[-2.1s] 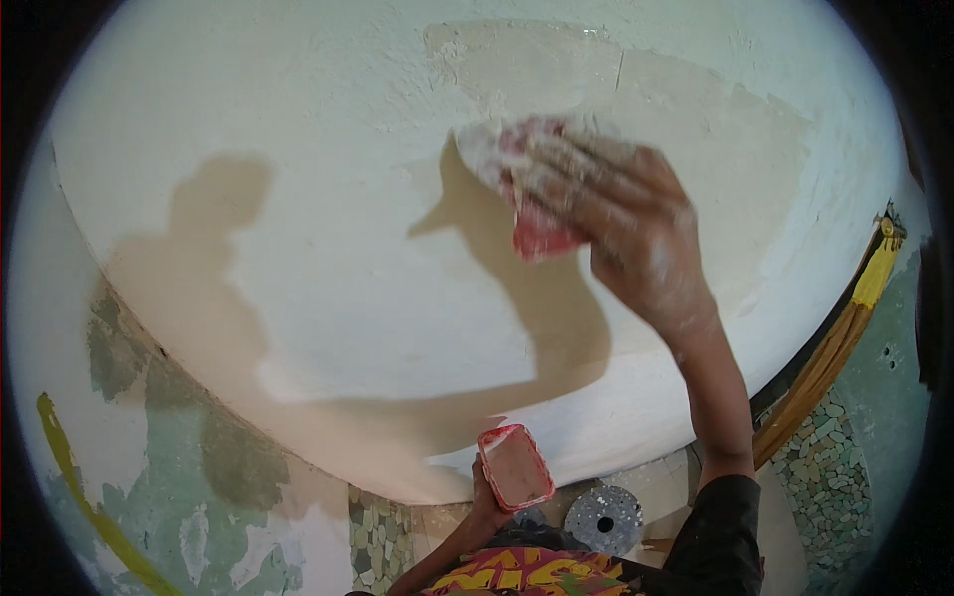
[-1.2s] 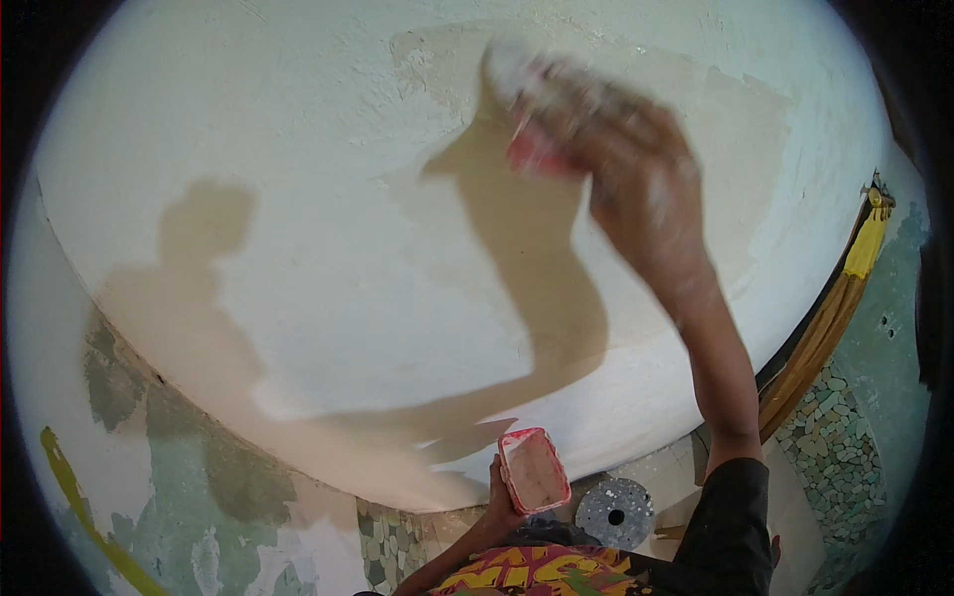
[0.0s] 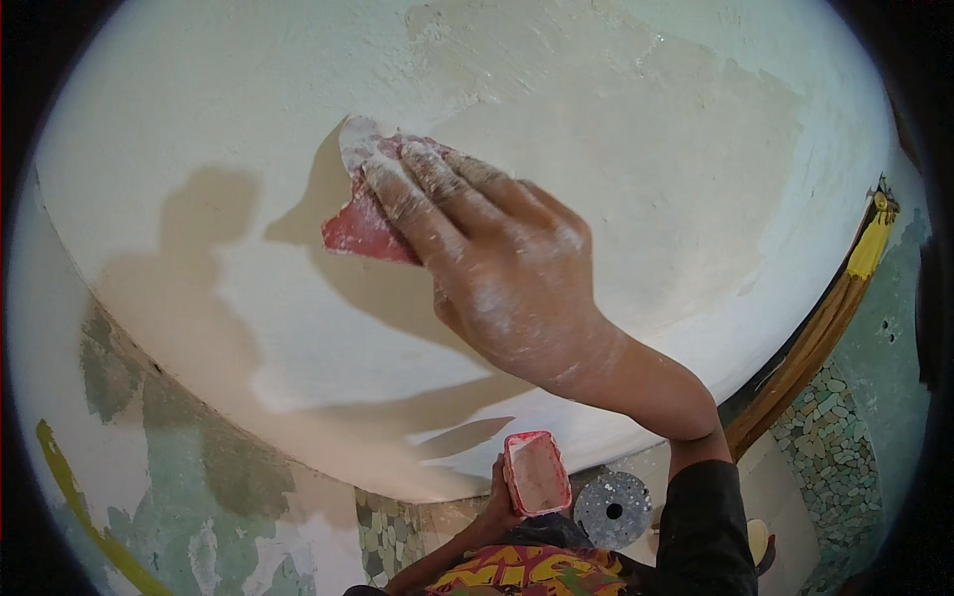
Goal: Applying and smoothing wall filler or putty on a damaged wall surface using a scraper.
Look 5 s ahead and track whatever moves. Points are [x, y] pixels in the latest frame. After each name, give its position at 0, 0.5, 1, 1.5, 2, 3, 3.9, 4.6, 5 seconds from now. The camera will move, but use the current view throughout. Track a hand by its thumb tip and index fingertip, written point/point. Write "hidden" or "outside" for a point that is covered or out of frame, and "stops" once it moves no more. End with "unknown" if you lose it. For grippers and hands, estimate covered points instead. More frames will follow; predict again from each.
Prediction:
red plastic putty scraper: [388, 191] [427, 102] [422, 172] [458, 201] [442, 231] [477, 426] [402, 182] [419, 133] [506, 133]
red rectangular putty tub: [537, 474] [533, 469] [540, 470] [538, 473] [533, 473] [460, 463] [467, 446] [475, 453] [477, 455]
left hand: [500, 452]/[542, 450] [497, 449]/[539, 446] [509, 446]/[549, 447] [503, 450]/[547, 451] [503, 451]/[539, 450] [411, 468]/[446, 431] [418, 448]/[454, 420] [430, 447]/[469, 423] [433, 447]/[472, 424]
right hand: [461, 206]/[417, 144] [495, 140]/[469, 78] [467, 218]/[413, 184] [481, 243]/[449, 198] [482, 271]/[433, 228] [506, 432]/[485, 417] [440, 236]/[400, 198] [493, 169]/[433, 128] [567, 155]/[506, 116]

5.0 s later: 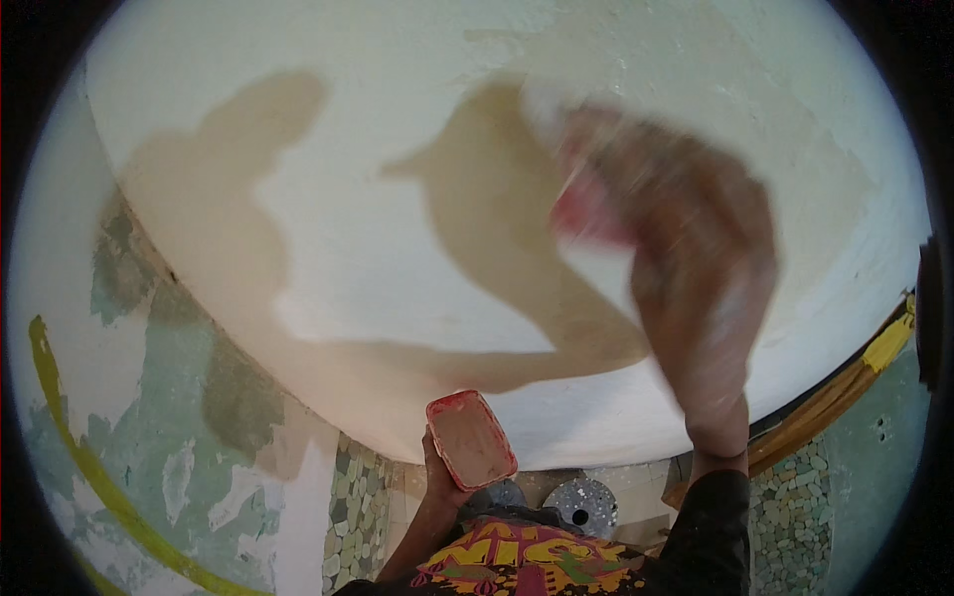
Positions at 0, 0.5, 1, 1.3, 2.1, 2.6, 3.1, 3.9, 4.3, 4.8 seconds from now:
red plastic putty scraper: [599, 164] [644, 158] [535, 229] [502, 320] [576, 265] [542, 274] [535, 297] [496, 229] [432, 227] [423, 279]
red rectangular putty tub: [471, 441] [484, 446] [490, 451] [490, 454] [486, 455] [483, 452] [482, 454] [479, 456] [495, 455] [503, 463]
left hand: [431, 423]/[474, 410] [444, 426]/[489, 417] [454, 428]/[497, 423] [455, 429]/[497, 423] [449, 431]/[495, 426] [448, 428]/[494, 423] [444, 428]/[491, 425] [440, 430]/[488, 426] [455, 427]/[502, 425] [461, 433]/[506, 432]
right hand: [653, 205]/[605, 148] [668, 187]/[632, 142] [582, 269]/[536, 208] [517, 358]/[499, 320] [571, 273]/[549, 217] [543, 312]/[528, 266] [534, 339]/[522, 305] [523, 285]/[490, 235] [459, 278]/[428, 231] [432, 313]/[410, 268]

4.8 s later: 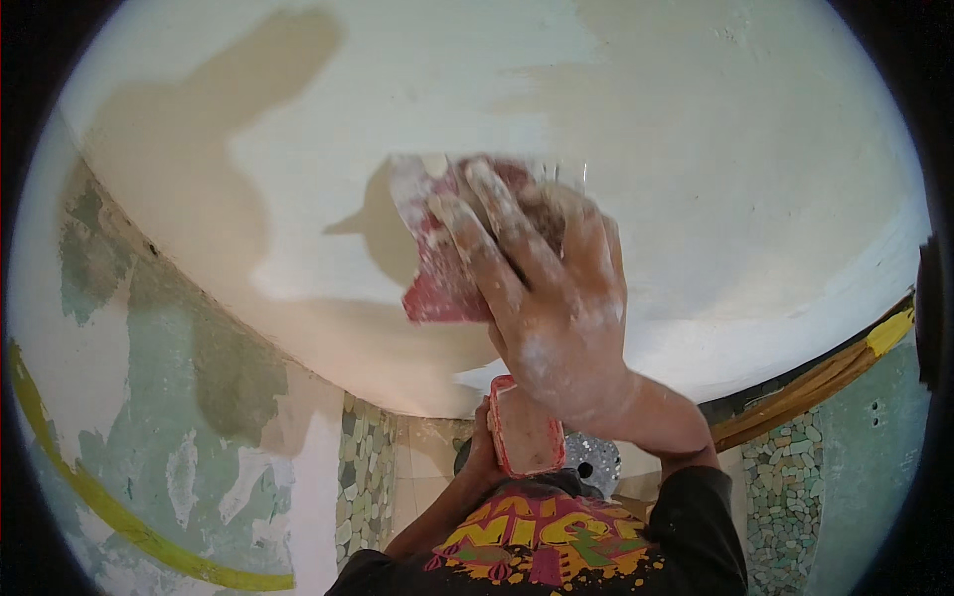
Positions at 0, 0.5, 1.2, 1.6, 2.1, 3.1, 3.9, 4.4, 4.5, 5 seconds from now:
red plastic putty scraper: [470, 229] [547, 272] [611, 243] [537, 279] [519, 226] [520, 220] [536, 229] [617, 148] [664, 99] [827, 151]
right hand: [478, 272]/[456, 216] [561, 283]/[553, 240] [600, 276]/[610, 222] [552, 324]/[539, 283] [564, 254]/[543, 189] [563, 254]/[527, 188] [565, 275]/[540, 211] [669, 193]/[635, 96] [690, 170]/[670, 77] [811, 193]/[814, 150]

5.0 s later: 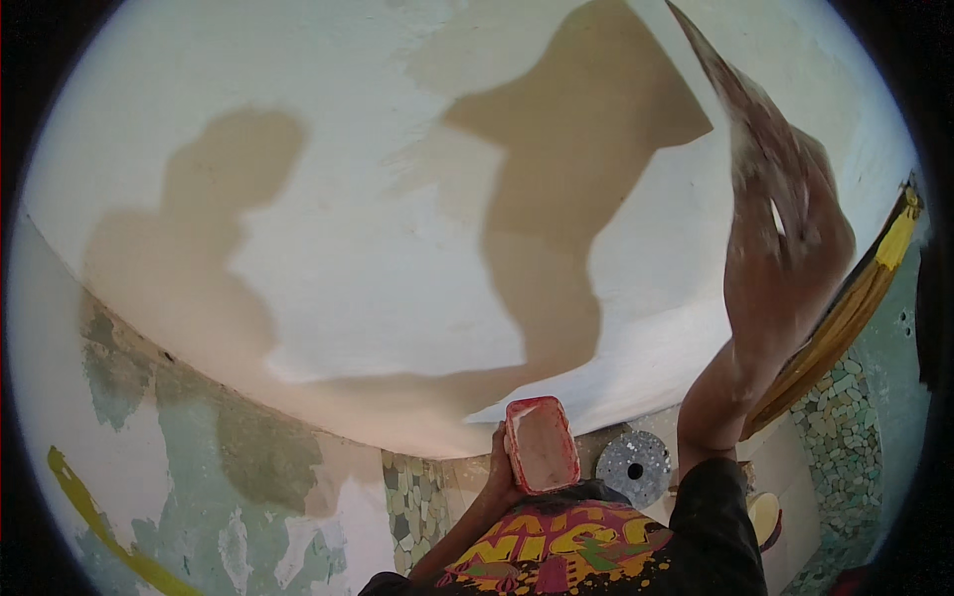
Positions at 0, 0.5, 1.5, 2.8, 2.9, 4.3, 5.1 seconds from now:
red plastic putty scraper: [733, 97] [651, 239] [603, 414] [615, 407] [618, 408] [565, 412] [558, 436]
red rectangular putty tub: [541, 446] [552, 445] [574, 435] [616, 423] [619, 425] [557, 423] hidden
left hand: [505, 419]/[550, 416] [522, 417]/[571, 418] [548, 402]/[586, 391] [540, 236]/[547, 150] [510, 209]/[508, 118] unknown
right hand: [732, 149]/[717, 103] [664, 255]/[658, 218] [618, 426]/[619, 392] [631, 416]/[616, 381] [632, 416]/[617, 382] [570, 425]/[575, 392] [552, 453]/[580, 426]

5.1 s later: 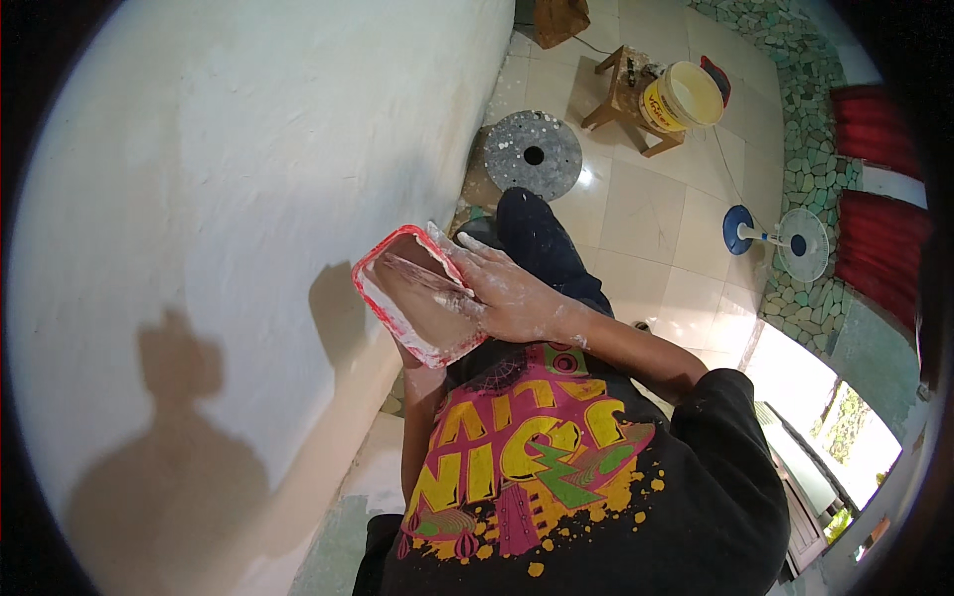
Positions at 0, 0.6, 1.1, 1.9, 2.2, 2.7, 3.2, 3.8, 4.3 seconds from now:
red plastic putty scraper: [429, 277] [399, 275] [414, 262] [425, 285] [459, 318] [531, 335] [558, 364] [565, 382] [572, 384]
red rectangular putty tub: hidden hidden [418, 286] [445, 293] [473, 320] [543, 337] [569, 366] [573, 386] [579, 388]
green plastic chair with round gray seat: [477, 235] [477, 235] [477, 235] [477, 235] [477, 235] [477, 235] [522, 338] [509, 322] [535, 328]
right hand: [447, 302]/[437, 236] [415, 287]/[395, 242] [435, 286]/[405, 232] [453, 289]/[413, 267] [479, 316]/[448, 309] [543, 315]/[519, 306] [545, 309]/[529, 310] [530, 306]/[522, 307] [567, 322]/[559, 324]

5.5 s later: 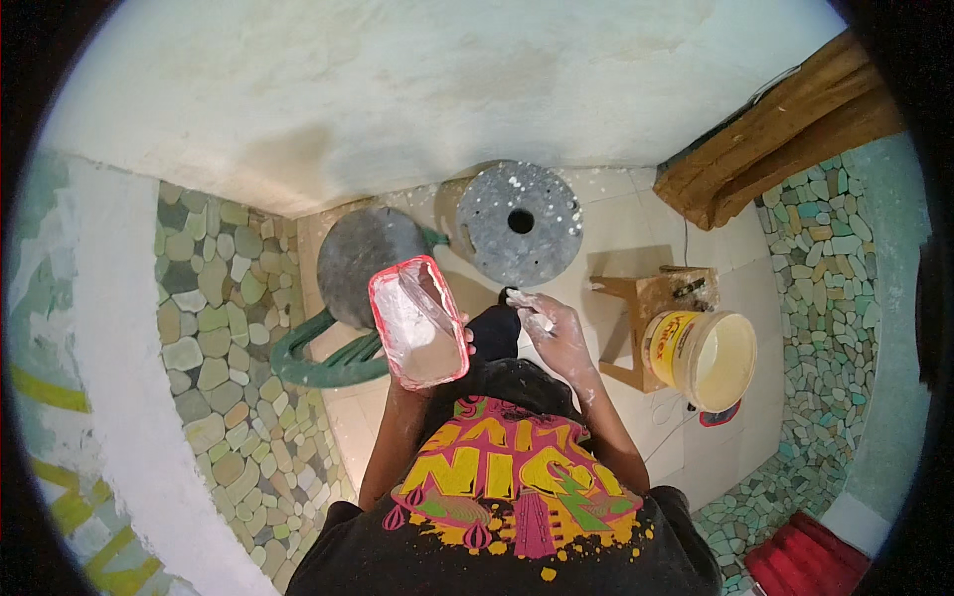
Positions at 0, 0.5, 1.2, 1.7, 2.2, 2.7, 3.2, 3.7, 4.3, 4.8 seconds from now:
red plastic putty scraper: [432, 301] [483, 207] [428, 38] [361, 193] [235, 296] [191, 333] [59, 315] [66, 195] [115, 50] hidden
red rectangular putty tub: [419, 323] [473, 226] [447, 61] [407, 206] [269, 315] [210, 344] [60, 327] [64, 211] [107, 66] hidden
left hand: [397, 318]/[448, 306] [458, 219]/[500, 218] [398, 73]/[453, 27] [395, 233]/[382, 150] [264, 342]/[247, 252] [204, 381]/[186, 314] [55, 353]/[56, 319] [52, 240]/[65, 193] unknown
right hand: [526, 318]/[517, 303] [621, 204]/[613, 191] outside outside outside [188, 24]/[175, 50] unknown

